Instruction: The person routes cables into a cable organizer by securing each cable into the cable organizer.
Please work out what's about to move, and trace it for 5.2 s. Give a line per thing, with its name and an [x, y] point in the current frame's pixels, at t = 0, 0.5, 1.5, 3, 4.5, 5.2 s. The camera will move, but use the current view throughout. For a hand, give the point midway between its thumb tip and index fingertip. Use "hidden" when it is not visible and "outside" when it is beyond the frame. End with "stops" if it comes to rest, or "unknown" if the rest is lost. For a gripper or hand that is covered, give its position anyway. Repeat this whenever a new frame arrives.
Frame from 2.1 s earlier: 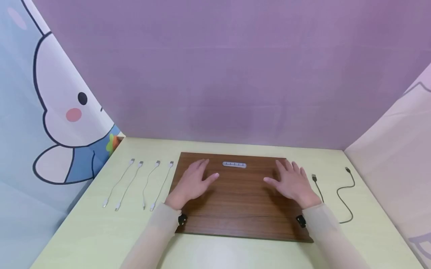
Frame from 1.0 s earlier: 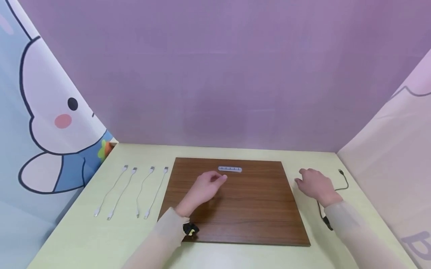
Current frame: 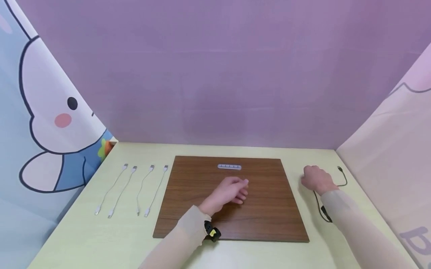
black USB cable: [325, 220] [326, 220] [322, 215] [303, 221] [293, 214] [290, 216]
left hand: [246, 185] [253, 187] [260, 188] [280, 187] [286, 198] [282, 205]
right hand: [307, 180] [307, 180] [301, 180] [289, 174] [287, 170] [280, 170]

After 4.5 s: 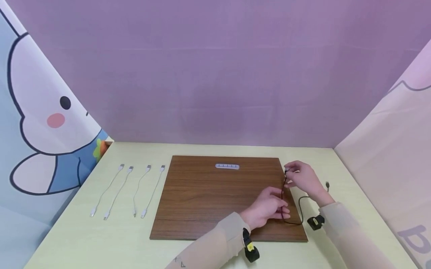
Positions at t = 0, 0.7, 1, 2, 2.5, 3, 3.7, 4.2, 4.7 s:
black USB cable: [295, 223] [291, 226] [287, 227] [278, 222] [272, 214] [264, 209] [258, 204] stops
left hand: [284, 198] [280, 205] [277, 207] [263, 199] [256, 192] [247, 186] [238, 180] [238, 182] [237, 185]
right hand: [285, 170] [279, 170] [274, 169] [262, 162] [256, 156] [247, 150] [239, 150] [235, 154] [234, 156]

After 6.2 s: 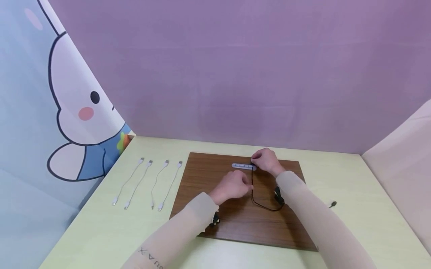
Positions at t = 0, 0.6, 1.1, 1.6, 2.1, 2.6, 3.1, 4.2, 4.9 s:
black USB cable: [275, 210] [274, 210] [276, 209] [278, 207] [279, 208] [278, 209] [293, 196] stops
short white USB cable: [171, 186] [171, 186] [171, 186] [171, 186] [171, 186] [162, 209] [161, 207] [184, 181] [191, 182]
left hand: [250, 189] [225, 174] [209, 164] [190, 156] [180, 164] [179, 166] [181, 165] [193, 162] [201, 162]
right hand: [251, 159] [250, 159] [249, 159] [250, 159] [250, 159] [250, 158] [254, 158] [243, 168] [231, 172]

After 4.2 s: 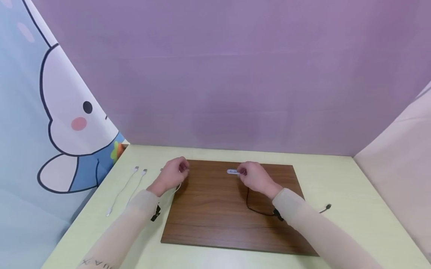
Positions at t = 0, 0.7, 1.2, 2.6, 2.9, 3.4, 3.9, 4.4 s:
short white USB cable: [176, 190] [183, 193] [187, 191] [212, 187] [215, 186] [223, 181] [230, 176] [238, 175]
left hand: [187, 170] [195, 169] [199, 166] [212, 160] [212, 155] [217, 148] [226, 146] [234, 145]
right hand: [237, 174] [225, 179] [214, 184] [201, 197] [205, 200] [215, 199] [219, 196] [230, 195]

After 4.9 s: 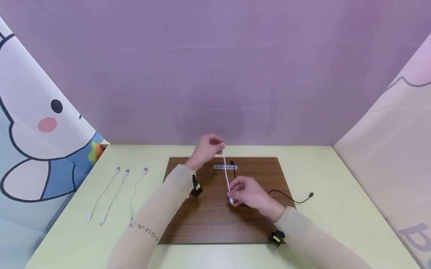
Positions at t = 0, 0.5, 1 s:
left hand: [223, 144] [228, 150] [230, 155]
right hand: [227, 193] [228, 197] [233, 199]

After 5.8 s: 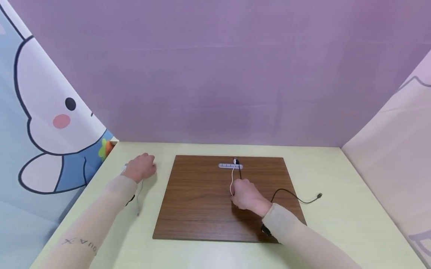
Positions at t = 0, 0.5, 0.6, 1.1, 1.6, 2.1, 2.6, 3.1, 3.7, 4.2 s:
short white USB cable: [139, 191] [138, 206] [138, 206] [149, 188] [162, 168] [160, 180] [176, 179] [192, 176] [209, 178] [218, 172]
left hand: [150, 164] [151, 168] [151, 168] [153, 167] [162, 167] [178, 166] [193, 163] [205, 156] [217, 154] [224, 149]
right hand: [230, 199] [230, 199] [230, 199] [232, 200] [233, 198] [223, 196] [217, 188] [212, 188] [208, 190] [213, 194]

